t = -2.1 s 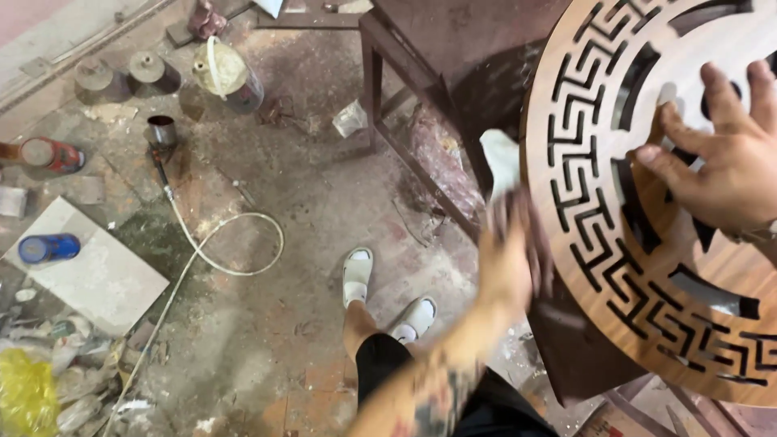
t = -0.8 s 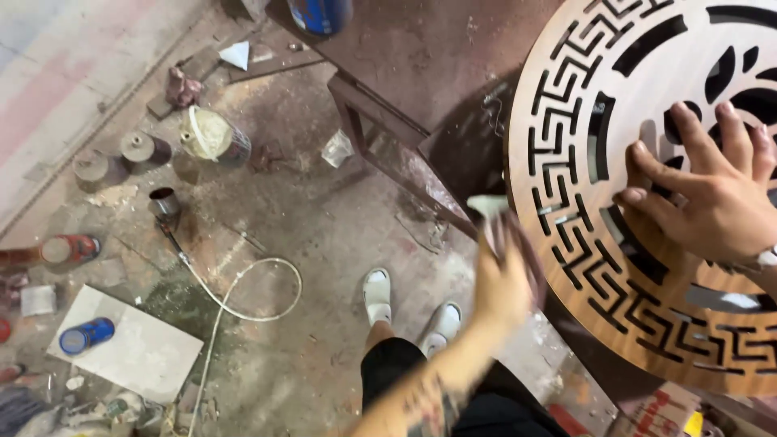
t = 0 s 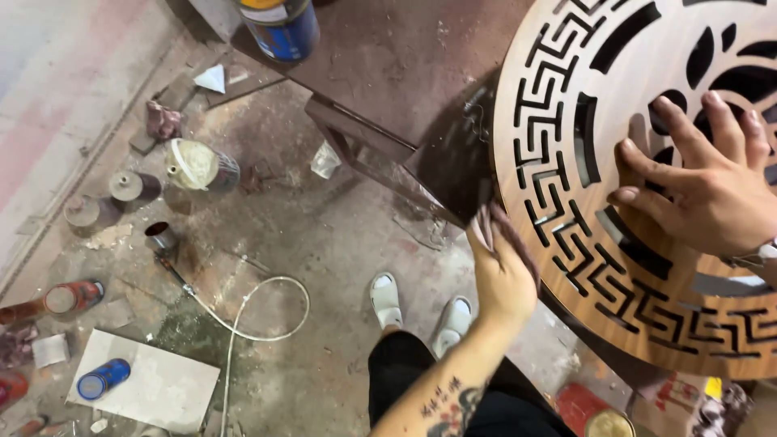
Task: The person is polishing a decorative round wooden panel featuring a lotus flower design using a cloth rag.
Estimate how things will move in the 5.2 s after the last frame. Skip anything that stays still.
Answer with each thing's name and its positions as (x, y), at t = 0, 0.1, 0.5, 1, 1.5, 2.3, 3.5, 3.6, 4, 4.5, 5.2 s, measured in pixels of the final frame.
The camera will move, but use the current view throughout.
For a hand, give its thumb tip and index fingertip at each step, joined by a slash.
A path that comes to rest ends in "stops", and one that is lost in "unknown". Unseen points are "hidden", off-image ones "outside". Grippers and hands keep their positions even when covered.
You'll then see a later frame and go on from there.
brown-stained cloth rag: (504, 240) (474, 182) (472, 180) (471, 125) (471, 168) (475, 121) (476, 120) (481, 175) (479, 101) (473, 157) (469, 158)
round wooden lotus panel: (670, 158) (666, 162) (664, 160) (664, 168) (662, 170) (651, 165) stops
left hand: (492, 209)/(486, 183) (481, 176)/(474, 154) (475, 173)/(474, 149) (467, 128)/(475, 106) (475, 172)/(474, 145) (467, 117)/(475, 97) (471, 117)/(486, 111) (482, 171)/(490, 156) (472, 94)/(481, 89) (481, 158)/(478, 142) (479, 154)/(474, 136)
right hand: (625, 198)/(626, 153) (620, 197)/(622, 153) (615, 194)/(617, 149) (615, 194)/(618, 152) (614, 195)/(616, 153) (617, 191)/(619, 149) (620, 188)/(624, 153) (622, 195)/(627, 159) (619, 199)/(621, 160) (628, 213)/(626, 171) (630, 216)/(628, 172)

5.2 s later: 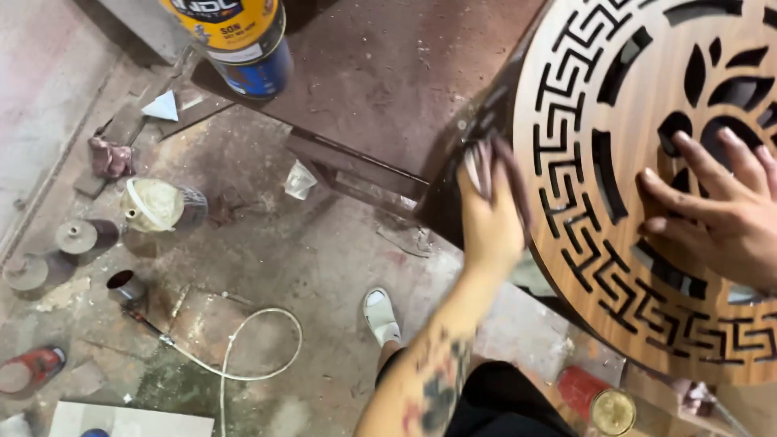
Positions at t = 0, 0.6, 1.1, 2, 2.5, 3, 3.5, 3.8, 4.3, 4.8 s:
brown-stained cloth rag: (497, 176) (528, 246) (522, 246) (518, 236) (515, 239) (536, 273) (514, 233) (506, 199) (516, 220) (521, 233)
round wooden lotus panel: (677, 170) (691, 184) (683, 184) (668, 182) (668, 180) (668, 174) (678, 176) (672, 171) (678, 177) (678, 176)
left hand: (509, 173)/(498, 152) (532, 239)/(515, 210) (524, 222)/(525, 201) (517, 220)/(530, 211) (507, 210)/(529, 218) (532, 245)/(542, 240) (516, 206)/(530, 203) (504, 184)/(522, 172) (515, 203)/(537, 205) (519, 215)/(537, 215)

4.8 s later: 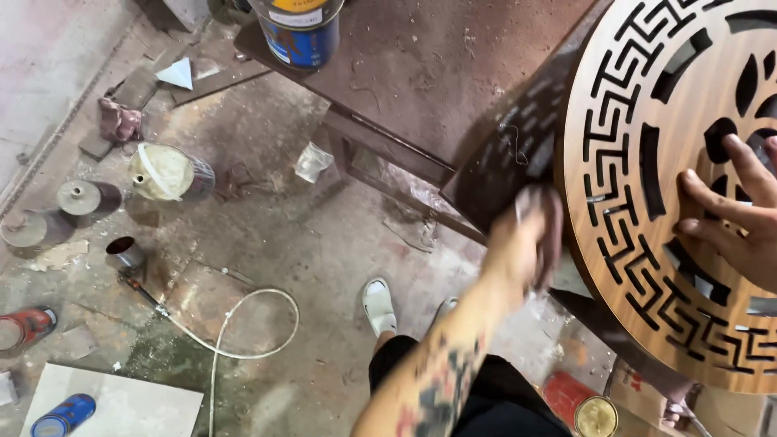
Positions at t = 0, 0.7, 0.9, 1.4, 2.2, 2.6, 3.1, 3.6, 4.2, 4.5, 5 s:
brown-stained cloth rag: (541, 228) (533, 204) (536, 201) (539, 204) (552, 167) (553, 152) (547, 221) (555, 240) (546, 165) (546, 151) (541, 203)
round wooden lotus panel: (702, 180) (698, 178) (704, 180) (704, 186) (713, 186) (715, 192) (724, 181) (731, 173) (718, 169) (712, 183) (710, 179)
left hand: (542, 210)/(558, 211) (536, 183)/(557, 186) (536, 179)/(558, 198) (537, 181)/(557, 193) (556, 156)/(568, 159) (556, 143)/(571, 149) (556, 198)/(568, 192) (550, 209)/(570, 210) (557, 167)/(547, 144) (562, 150)/(547, 139) (553, 188)/(552, 172)
right hand: (690, 222)/(687, 185) (686, 215)/(685, 178) (689, 218)/(690, 179) (689, 225)/(689, 187) (705, 244)/(702, 203) (708, 253)/(704, 212) (703, 260)/(694, 221) (703, 264)/(693, 220) (691, 263)/(683, 213) stops

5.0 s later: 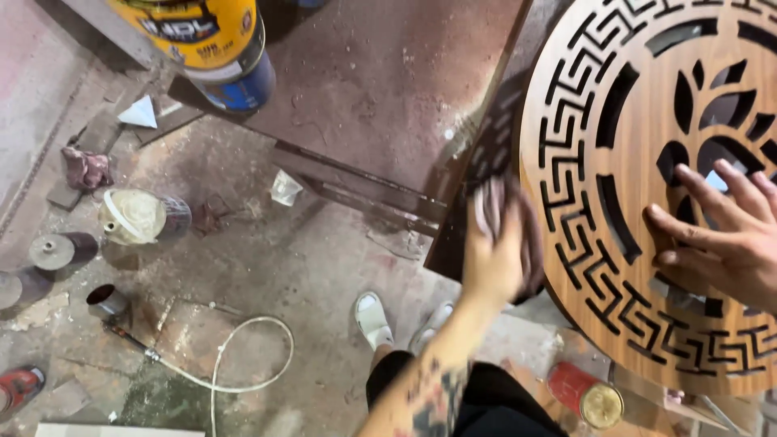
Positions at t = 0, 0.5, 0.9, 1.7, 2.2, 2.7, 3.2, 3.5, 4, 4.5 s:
brown-stained cloth rag: (510, 221) (516, 261) (514, 241) (498, 189) (504, 157) (499, 186) (513, 239) (512, 249) (507, 238) (503, 177)
left hand: (519, 206)/(518, 189) (518, 232)/(530, 222) (509, 210)/(528, 204) (506, 161)/(518, 162) (511, 147)/(521, 142) (506, 178)/(522, 185) (520, 211)/(525, 200) (521, 228)/(523, 213) (514, 215)/(523, 214) (515, 166)/(527, 168)

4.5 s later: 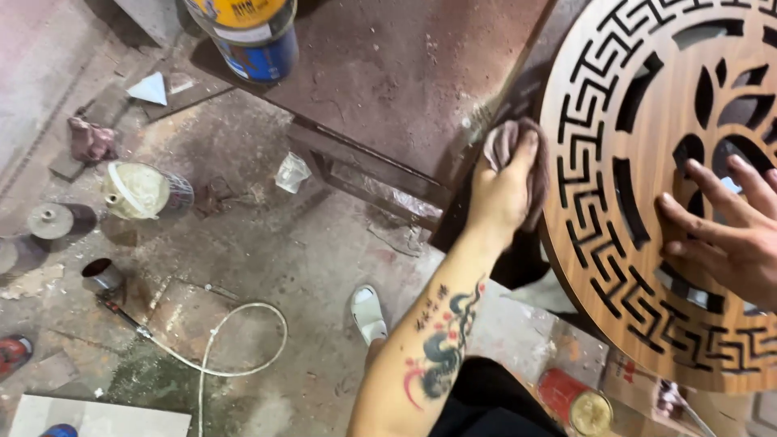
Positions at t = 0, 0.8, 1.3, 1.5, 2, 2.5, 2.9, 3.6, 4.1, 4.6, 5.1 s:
brown-stained cloth rag: (518, 160) (519, 191) (522, 239) (517, 185) (517, 146) (539, 285) (545, 242) (542, 226) (542, 262) (515, 205) (536, 245)
round wooden lotus panel: (690, 172) (684, 183) (687, 184) (686, 181) (685, 185) (686, 194) (701, 196) (703, 181) (713, 182) (701, 202) (686, 205)
left hand: (531, 149)/(543, 153) (526, 181)/(540, 180) (526, 211)/(542, 219) (519, 162)/(537, 184) (530, 125)/(545, 144) (555, 269)/(561, 265) (555, 224)/(561, 212) (550, 203)/(565, 207) (541, 235)/(531, 222) (527, 198)/(513, 181) (533, 225)/(561, 254)
right hand: (674, 249)/(662, 210) (678, 251)/(668, 212) (681, 252)/(670, 212) (682, 255)/(668, 218) (676, 257)/(665, 218) (693, 232)/(683, 213) (672, 186)/(683, 147) (676, 201)/(717, 148) (666, 206)/(705, 152) (647, 207)/(689, 153) (651, 202)/(687, 146)

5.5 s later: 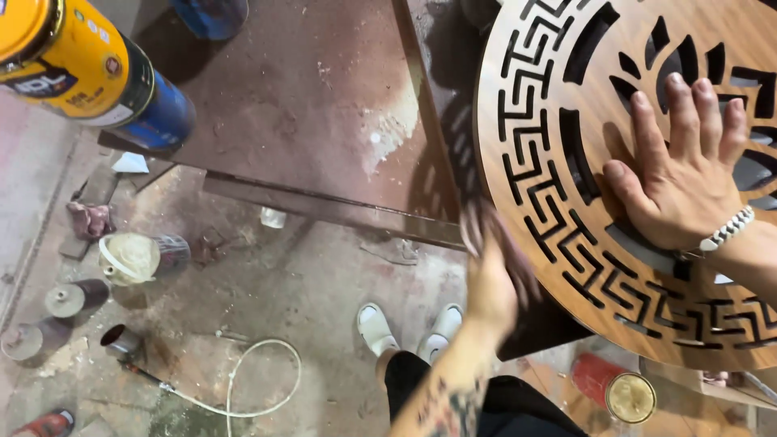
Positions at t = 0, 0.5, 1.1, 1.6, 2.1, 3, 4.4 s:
brown-stained cloth rag: (495, 243) (476, 216) (484, 238) (470, 217) (453, 189) (492, 275) (472, 217)
round wooden lotus panel: (663, 152) (675, 142) (695, 138) (676, 141) (670, 147) (664, 152) (647, 178)
left hand: (484, 212)/(490, 190) (473, 194)/(477, 182) (475, 211)/(486, 207) (466, 196)/(463, 186) (454, 182)/(444, 163) (483, 237)/(495, 235) (470, 193)/(478, 186)
right hand: (613, 163)/(645, 87) (608, 167)/(633, 89) (601, 171)/(615, 95) (598, 176)/(624, 98) (593, 179)/(623, 98) (599, 181)/(628, 101) (599, 182)/(636, 103)

